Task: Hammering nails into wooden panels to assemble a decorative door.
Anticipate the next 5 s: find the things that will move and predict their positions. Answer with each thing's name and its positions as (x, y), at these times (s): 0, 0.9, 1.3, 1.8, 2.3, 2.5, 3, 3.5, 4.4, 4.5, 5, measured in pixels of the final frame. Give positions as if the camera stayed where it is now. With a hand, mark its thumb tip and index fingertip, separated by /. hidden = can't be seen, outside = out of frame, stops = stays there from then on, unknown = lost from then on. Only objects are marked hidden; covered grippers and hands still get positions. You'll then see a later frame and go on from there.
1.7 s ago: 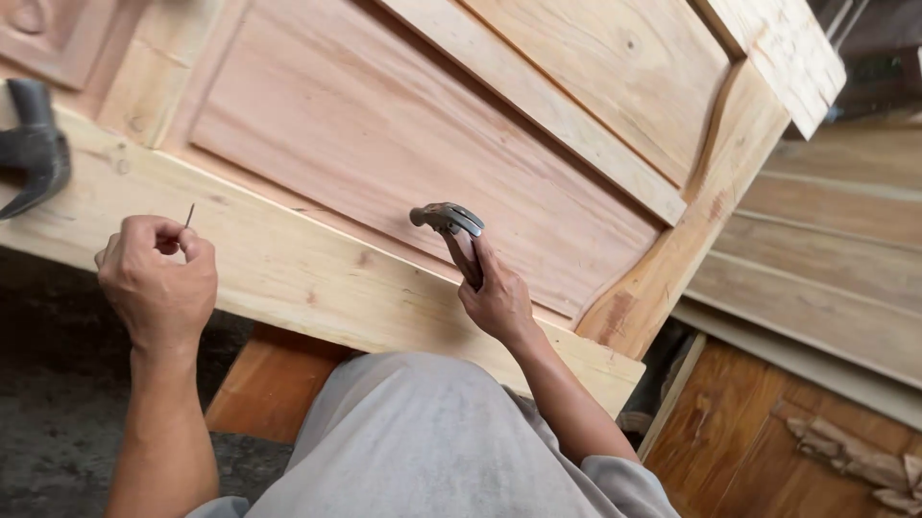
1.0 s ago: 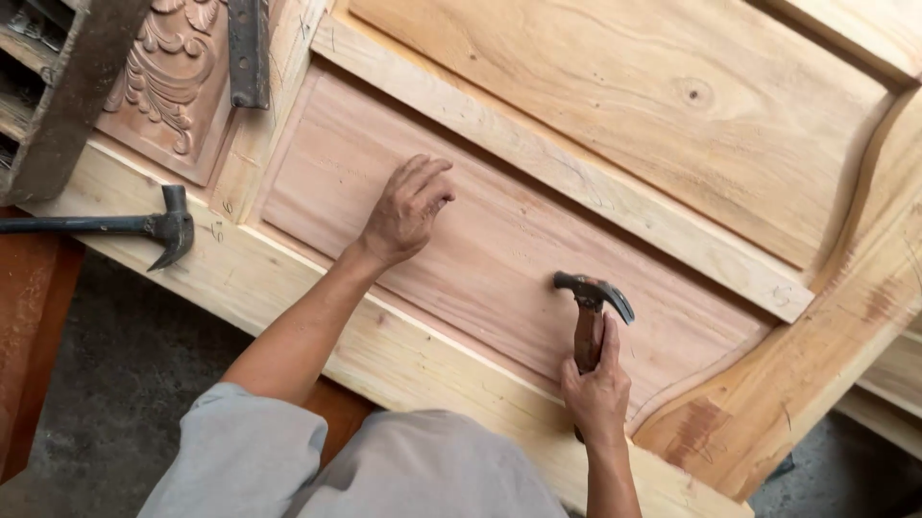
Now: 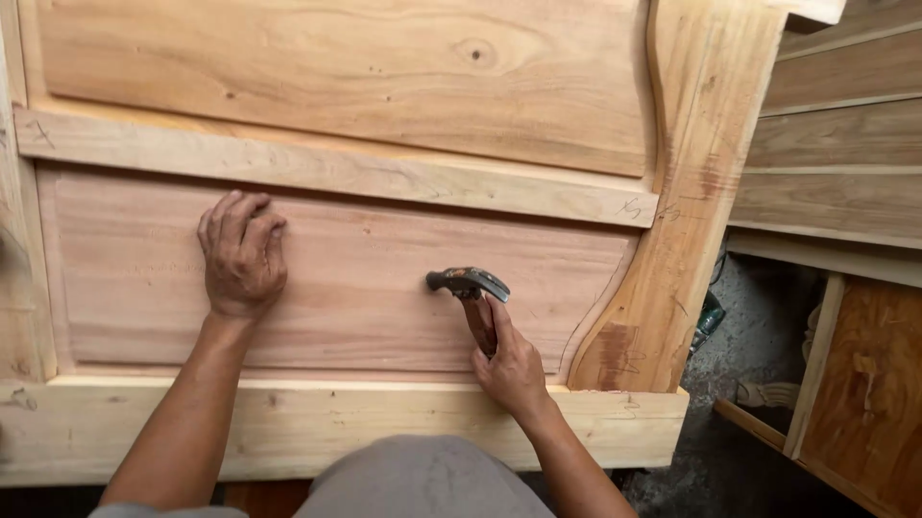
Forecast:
claw hammer with brown wooden handle: (477, 307) (462, 332) (459, 331) (481, 317) (512, 265) (498, 265) (447, 216) (480, 224) (468, 217) (487, 258) (425, 220)
right hand: (480, 349)/(495, 291) (472, 370)/(486, 315) (472, 370)/(483, 314) (477, 353)/(494, 293) (493, 305)/(526, 244) (485, 304)/(514, 240) (463, 262)/(469, 208) (478, 258)/(495, 220) (462, 271)/(479, 221) (461, 274)/(486, 239) (447, 270)/(451, 208)

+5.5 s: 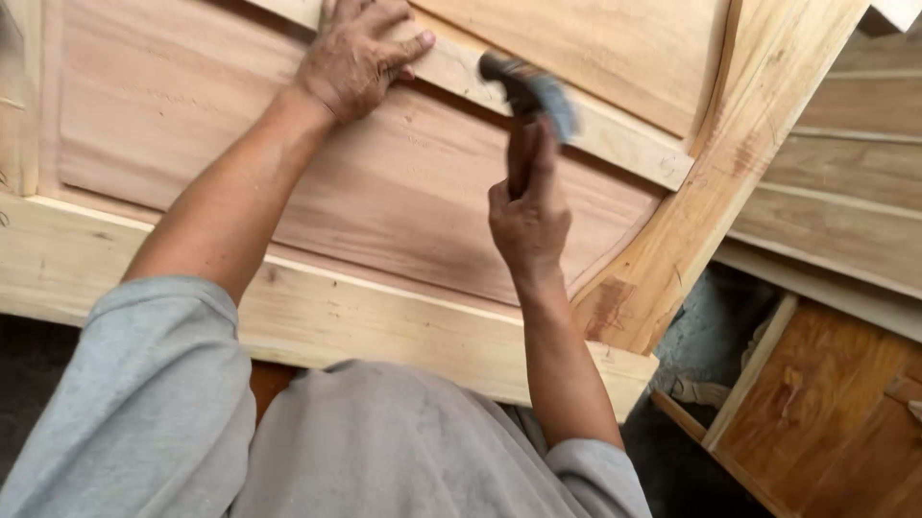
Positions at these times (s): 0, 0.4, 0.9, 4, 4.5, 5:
claw hammer with brown wooden handle: (524, 132) (527, 132) (560, 184) outside (603, 514) (615, 507)
right hand: (514, 182)/(558, 119) (517, 180)/(562, 106) (533, 226)/(596, 162) outside (597, 508)/(598, 508) (606, 505)/(608, 506)

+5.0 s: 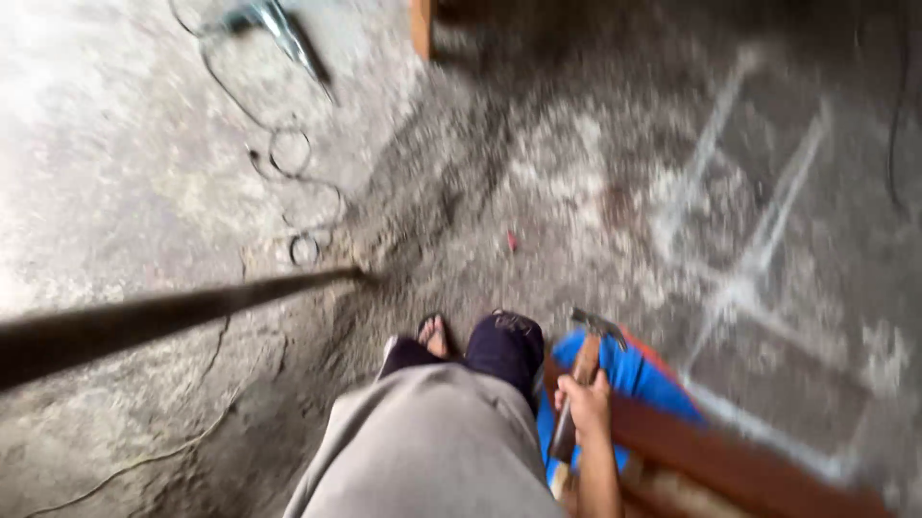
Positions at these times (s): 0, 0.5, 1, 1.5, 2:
claw hammer with brown wooden handle: (586, 363) (463, 342) (266, 435) (124, 510) (444, 401)
left hand: (51, 361)/(54, 349) outside/(329, 504) (314, 459)/(303, 425) (98, 510)/(102, 512) (424, 379)/(428, 381)
right hand: (560, 376)/(576, 370) (466, 388)/(459, 323) (296, 480)/(254, 407) outside outside

